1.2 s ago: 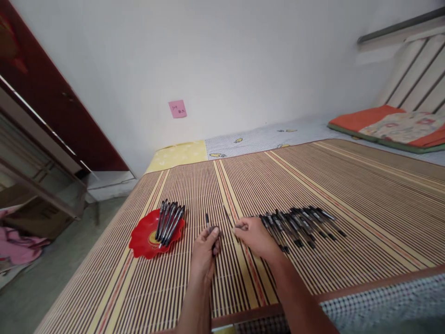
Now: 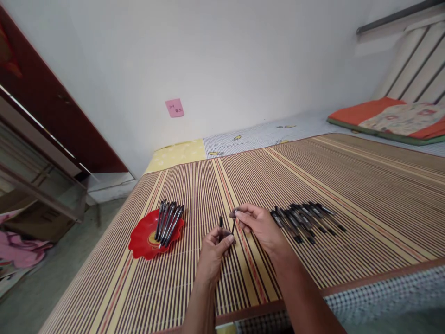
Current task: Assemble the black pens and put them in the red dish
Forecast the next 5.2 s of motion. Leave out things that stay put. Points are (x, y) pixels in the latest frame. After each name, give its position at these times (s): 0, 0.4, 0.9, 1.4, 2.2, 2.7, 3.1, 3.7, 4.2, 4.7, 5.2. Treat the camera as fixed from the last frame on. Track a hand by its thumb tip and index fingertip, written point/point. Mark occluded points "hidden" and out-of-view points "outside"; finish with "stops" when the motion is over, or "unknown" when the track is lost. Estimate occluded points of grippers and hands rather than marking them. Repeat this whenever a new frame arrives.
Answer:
black pen barrel: (221, 229) (223, 230) (231, 236) (232, 236) (234, 237) (229, 241) (229, 241) (225, 239) (227, 240) (230, 237) (222, 237)
thin pen refill: (234, 224) (236, 226) (253, 208) (253, 208) (253, 210) (233, 223) hidden hidden hidden hidden hidden
left hand: (234, 236)/(230, 237) (235, 234)/(233, 237) (232, 229)/(241, 240) (233, 231)/(243, 240) (235, 233)/(240, 248) (230, 230)/(236, 236) (230, 230)/(236, 238) (227, 227)/(229, 237) (229, 228)/(232, 236) (233, 231)/(233, 229) (223, 226)/(224, 227)
right hand: (234, 213)/(233, 214) (237, 211)/(239, 212) (270, 192)/(272, 194) (268, 192)/(270, 195) (265, 195)/(265, 192) (237, 221)/(231, 218) (234, 219)/(226, 217) (224, 221)/(215, 213) (234, 218)/(226, 212) (232, 217)/(231, 217) (249, 224)/(249, 225)

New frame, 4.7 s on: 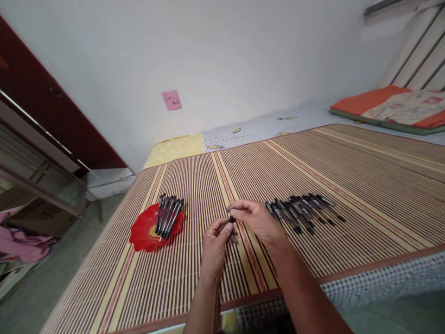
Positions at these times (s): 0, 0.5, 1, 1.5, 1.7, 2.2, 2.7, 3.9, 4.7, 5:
black pen barrel: (229, 229) (221, 230) (221, 230) (227, 224) (227, 224) (229, 222) (229, 223) (143, 220) (154, 218) (172, 226)
black pen cap: hidden (247, 213) (237, 207) (242, 197) (242, 197) (238, 202) (233, 208) (140, 202) hidden hidden
left hand: (232, 223)/(232, 221) (223, 218)/(224, 220) (225, 219)/(224, 220) (230, 221)/(230, 221) (231, 221)/(230, 222) (231, 222)/(231, 221) (233, 225)/(229, 220) (145, 209)/(144, 212) (154, 209)/(153, 211) (140, 217)/(139, 217)
right hand: (231, 209)/(230, 209) (248, 216)/(248, 217) (236, 214)/(234, 206) (243, 196)/(242, 194) (242, 198)/(241, 195) (238, 203)/(236, 200) (234, 210)/(232, 208) (241, 204)/(240, 204) (242, 204)/(241, 204) (245, 204)/(243, 203)

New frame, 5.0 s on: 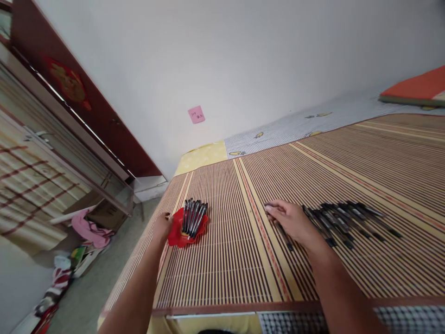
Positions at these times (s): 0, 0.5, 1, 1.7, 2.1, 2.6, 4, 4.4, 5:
red scalloped dish: (188, 227) (192, 238) (206, 237) stops
black pen barrel: hidden hidden (283, 233) (283, 233) (283, 233) (282, 233) (242, 226) (242, 223) (246, 223)
left hand: (174, 216)/(173, 216) (172, 239)/(177, 235) (186, 236)/(185, 232) (237, 217)/(239, 231) (223, 221)/(244, 211) (229, 222)/(243, 227) (251, 226)/(253, 228) (255, 228)/(254, 228) (259, 230)/(257, 230)
right hand: (266, 208)/(265, 208) (270, 208)/(268, 208) (288, 196)/(284, 196) (315, 187)/(303, 194) (295, 194)/(274, 188) (277, 216)/(283, 223) (291, 224)/(290, 227) (272, 228)/(273, 232) (259, 215)/(259, 217)

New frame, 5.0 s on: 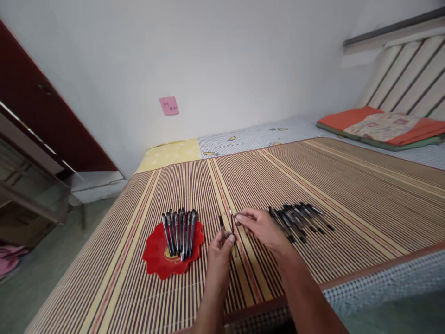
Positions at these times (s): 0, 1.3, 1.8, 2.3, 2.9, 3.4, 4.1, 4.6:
black pen barrel: (222, 229) (235, 233) (238, 233) (238, 233) (239, 236) (241, 236) (234, 237) (229, 233)
thin pen refill: (232, 225) (259, 202) (260, 206) (262, 207) (264, 205) (257, 212) (235, 221) hidden
left hand: (236, 235)/(232, 236) (238, 233)/(247, 241) (240, 234)/(248, 239) (240, 235)/(247, 237) (242, 237)/(250, 243) (243, 238)/(248, 247) (235, 234)/(237, 234) (231, 232)/(233, 230)
right hand: (235, 219)/(234, 222) (270, 192)/(271, 194) (272, 193)/(273, 192) (275, 192)/(277, 192) (278, 191)/(278, 191) (265, 199)/(262, 196) (238, 217)/(236, 214) (254, 221)/(253, 224)

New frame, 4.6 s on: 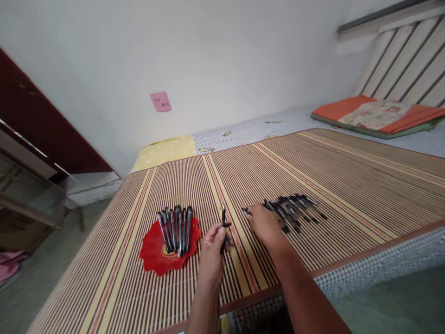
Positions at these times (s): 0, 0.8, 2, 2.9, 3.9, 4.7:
black pen barrel: (223, 228) (229, 233) (230, 235) (231, 236) stops
left hand: (225, 227)/(228, 224) (231, 229)/(235, 230) (232, 231)/(235, 231) (233, 233)/(232, 233) (236, 237)/(234, 239) (234, 232)/(235, 235)
right hand: (249, 215)/(249, 218) (230, 211)/(226, 208) (231, 213)/(228, 210) stops

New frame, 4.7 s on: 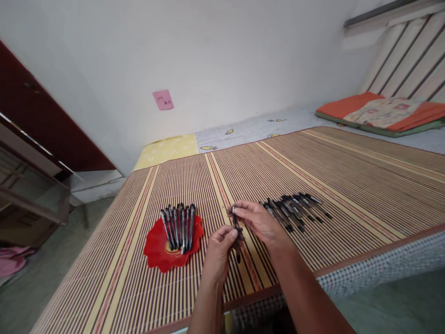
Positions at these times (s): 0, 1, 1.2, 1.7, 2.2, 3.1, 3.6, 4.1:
black pen barrel: (236, 237) (221, 232) (223, 233) (232, 232) (229, 231) (166, 228) (165, 226) (170, 227)
black pen cap: hidden (243, 219) (240, 216) (242, 197) (232, 210) (164, 215) stops
left hand: (238, 230)/(238, 233) (227, 225)/(221, 230) (228, 226)/(223, 230) (239, 231)/(233, 236) (234, 230)/(231, 233) (173, 227)/(170, 224) (176, 229)/(175, 224) (190, 217)/(191, 222)
right hand: (233, 212)/(231, 209) (245, 224)/(241, 220) (241, 219)/(238, 217) (244, 195)/(245, 192) (232, 210)/(231, 205) (229, 214)/(227, 214) (234, 207)/(233, 208) (262, 194)/(260, 196)

